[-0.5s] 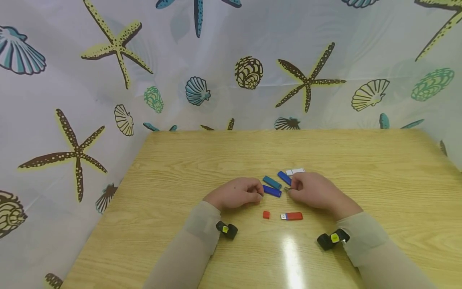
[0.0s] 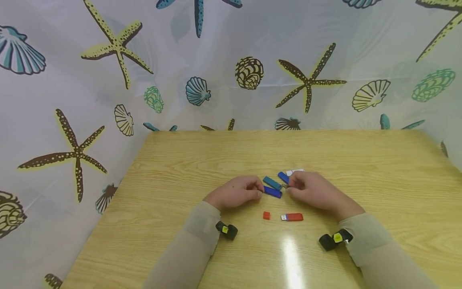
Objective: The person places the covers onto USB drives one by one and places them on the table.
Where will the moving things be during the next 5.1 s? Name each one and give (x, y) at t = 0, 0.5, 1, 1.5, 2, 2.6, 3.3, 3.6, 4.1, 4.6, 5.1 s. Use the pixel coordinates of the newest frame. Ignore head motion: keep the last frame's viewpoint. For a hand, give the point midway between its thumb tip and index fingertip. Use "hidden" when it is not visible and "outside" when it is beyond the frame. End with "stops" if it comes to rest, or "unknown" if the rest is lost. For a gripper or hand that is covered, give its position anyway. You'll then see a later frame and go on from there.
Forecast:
black USB cap: hidden (264, 189) (270, 191) (272, 190) (274, 189) (288, 188) stops
red USB cap: (266, 215) (266, 215) (266, 215) (266, 215) (266, 215) (266, 215) (266, 215) (267, 215) (265, 211) (265, 205) (265, 200)
left hand: (262, 191) (265, 188) (270, 190) (270, 187) (272, 189) (268, 194) (265, 211) (266, 212) (264, 210) (265, 208) (266, 203)
right hand: (287, 187) (276, 186) (273, 190) (273, 189) (274, 189) (288, 178) (290, 175) (290, 175) (288, 176) (285, 184) (283, 204)

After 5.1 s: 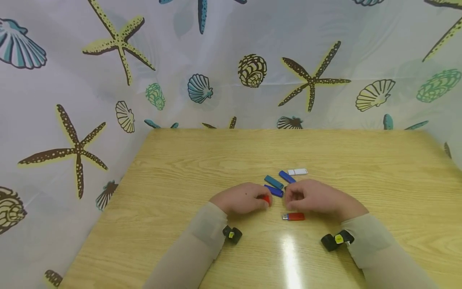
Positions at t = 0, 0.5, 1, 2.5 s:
red USB cap: (266, 199) (266, 198) (267, 197) (274, 189)
red USB drive: (294, 217) (293, 214) (291, 209) (281, 190)
left hand: (267, 202) (269, 199) (269, 198) (276, 191)
right hand: (285, 203) (288, 211) (285, 207) (277, 181)

